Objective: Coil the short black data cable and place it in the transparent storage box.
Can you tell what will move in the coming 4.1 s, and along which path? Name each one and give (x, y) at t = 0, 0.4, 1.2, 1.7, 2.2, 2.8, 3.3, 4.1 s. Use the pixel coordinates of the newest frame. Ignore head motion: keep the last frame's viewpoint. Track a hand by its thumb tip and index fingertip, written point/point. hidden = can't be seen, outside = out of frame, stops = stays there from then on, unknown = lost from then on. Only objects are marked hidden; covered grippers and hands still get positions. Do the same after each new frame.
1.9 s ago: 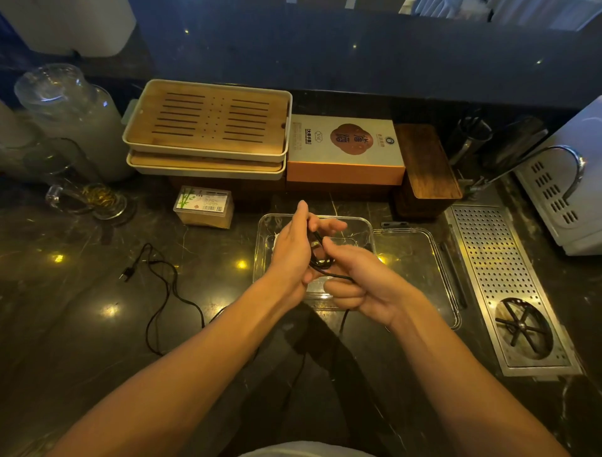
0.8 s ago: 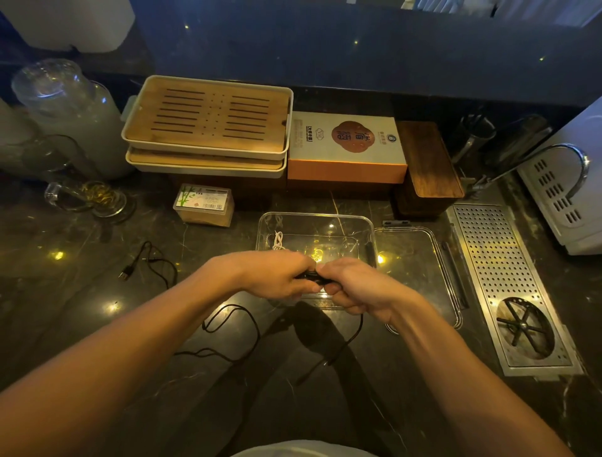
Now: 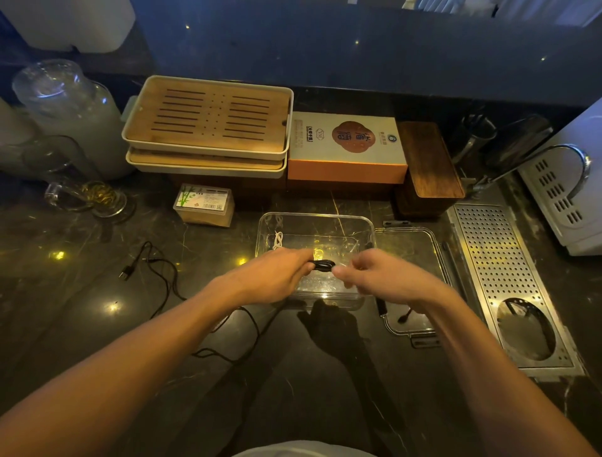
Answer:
short black data cable: (321, 266) (352, 267) (339, 269) (307, 233) (340, 262) (324, 252) (348, 276) (324, 233)
left hand: (315, 267)/(310, 274) (341, 265)/(344, 277) (333, 267)/(332, 272) (302, 233)/(306, 243) (326, 259)/(329, 267) (324, 254)/(323, 262) (333, 273)/(330, 286) (322, 222)/(333, 245)
right hand: (332, 267)/(344, 287) (333, 229)/(339, 244) (331, 244)/(332, 246) (325, 269)/(326, 280) (336, 229)/(339, 246) (330, 260)/(335, 263) (340, 252)/(341, 258) (345, 241)/(337, 224)

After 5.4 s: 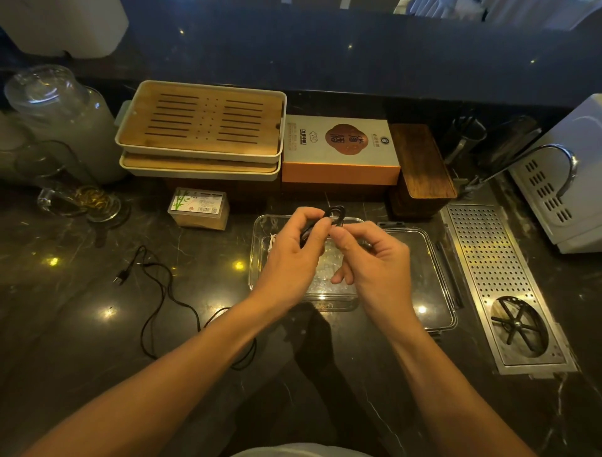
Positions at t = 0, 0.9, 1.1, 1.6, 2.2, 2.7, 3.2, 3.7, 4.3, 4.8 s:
short black data cable: (327, 220) (331, 232) (330, 232) (328, 244) (331, 262) (325, 249) (315, 264) (305, 246) (296, 247) (290, 248)
left hand: (326, 221)/(332, 218) (335, 237)/(342, 229) (340, 237)/(339, 225) (340, 247)/(339, 248) (334, 268)/(331, 271) (330, 251)/(327, 260) (311, 259)/(318, 261) (298, 249)/(307, 244) (287, 256)/(297, 251) (291, 256)/(287, 246)
right hand: (335, 231)/(329, 229) (337, 226)/(334, 240) (346, 215)/(327, 231) (346, 224)/(329, 237) (337, 250)/(337, 253) (330, 242)/(333, 256) (331, 230)/(323, 246) (311, 238)/(307, 242) (299, 248)/(300, 244) (293, 248)/(295, 249)

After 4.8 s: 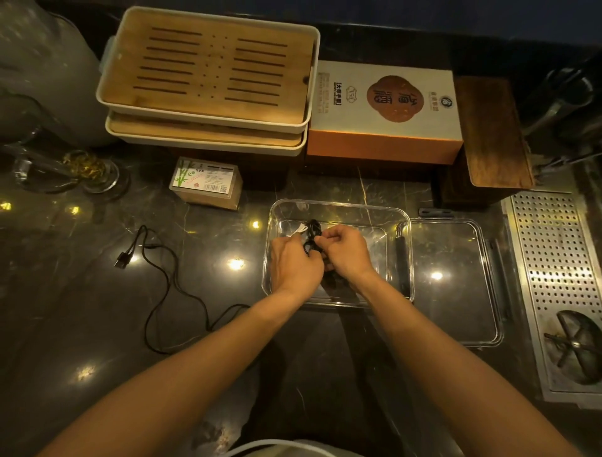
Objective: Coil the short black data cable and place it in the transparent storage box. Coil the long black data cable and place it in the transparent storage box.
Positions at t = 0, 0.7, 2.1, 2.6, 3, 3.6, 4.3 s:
long black data cable: (179, 291) (179, 291) (179, 291) (187, 302) (196, 329) (282, 354) (335, 318)
left hand: (313, 251)/(308, 236) (311, 239)/(314, 231) (171, 290)/(158, 281) (178, 272)/(178, 287) (168, 268)/(182, 272) (278, 321)/(277, 317) (290, 266)/(311, 267)
right hand: (316, 238)/(317, 239) (318, 235)/(316, 237) (194, 314)/(201, 296) (186, 311)/(202, 303) (196, 276)/(200, 294) (296, 272)/(290, 294) (327, 320)/(322, 340)

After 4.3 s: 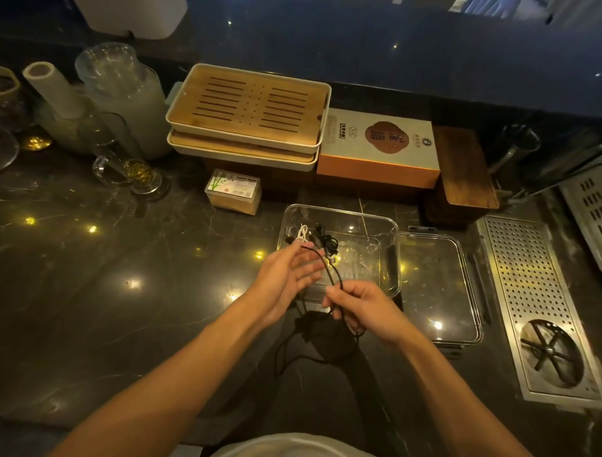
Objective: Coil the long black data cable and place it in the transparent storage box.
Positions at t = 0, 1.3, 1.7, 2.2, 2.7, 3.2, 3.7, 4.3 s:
long black data cable: (334, 287) (332, 271) (328, 279) (326, 282) (319, 283) (353, 295) (330, 260) (328, 261)
left hand: (301, 244)/(316, 248) (332, 225)/(342, 224) (328, 221)/(348, 228) (330, 219)/(357, 227) (338, 237)/(364, 254) (344, 252)/(353, 269) (335, 225)/(350, 234) (337, 217)/(354, 223)
right hand: (327, 288)/(323, 306) (332, 270)/(321, 284) (332, 280)/(330, 294) (325, 283)/(329, 302) (347, 291)/(355, 301) (351, 242)/(364, 260) (332, 270)/(325, 291) (329, 291)/(341, 319)

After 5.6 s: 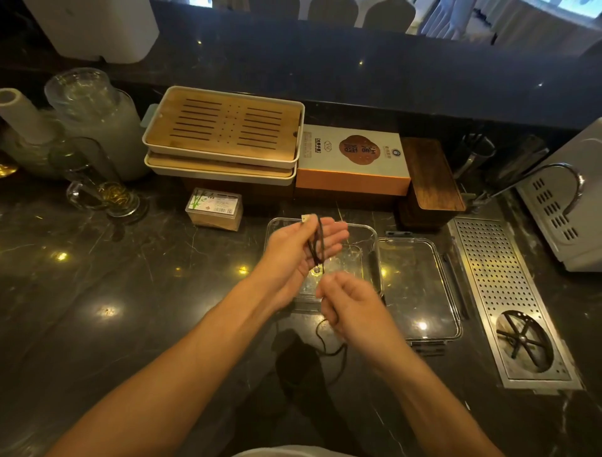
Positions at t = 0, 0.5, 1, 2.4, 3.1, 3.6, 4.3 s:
long black data cable: (317, 249) (314, 271) (313, 257) (261, 223) (318, 250) (320, 271) (318, 244)
left hand: (316, 220)/(336, 223) (331, 238)/(347, 250) (316, 231)/(330, 240) (254, 197)/(268, 196) (324, 219)/(338, 221) (333, 262)/(337, 272) (326, 215)/(342, 219)
right hand: (324, 274)/(317, 299) (343, 270)/(361, 283) (323, 261)/(324, 284) (350, 303)/(341, 293) (328, 266)/(342, 287) (341, 233)/(352, 260) (328, 281)/(349, 312)

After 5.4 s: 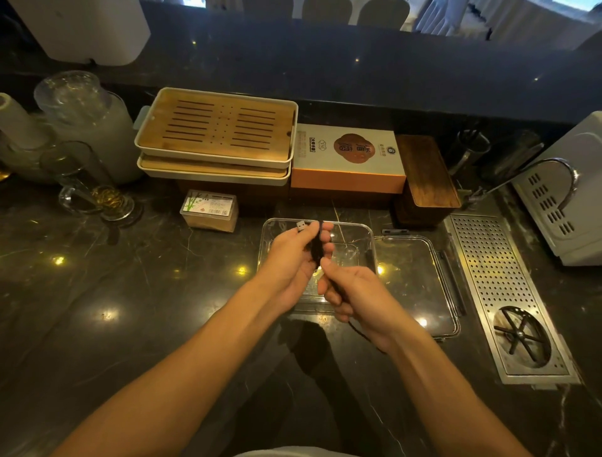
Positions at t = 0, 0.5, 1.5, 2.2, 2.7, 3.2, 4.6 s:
long black data cable: (316, 249) (323, 257) (317, 266) (314, 267) (320, 262) (322, 259) (333, 281)
left hand: (317, 225)/(334, 227) (320, 221)/(316, 238) (310, 231)/(328, 248) (310, 225)/(320, 246) (309, 212)/(322, 237) (323, 225)/(332, 232) (332, 293)/(323, 282)
right hand: (323, 261)/(319, 289) (322, 264)/(318, 271) (321, 263)/(308, 274) (314, 270)/(304, 273) (328, 246)/(308, 261) (326, 256)/(312, 262) (332, 274)/(331, 282)

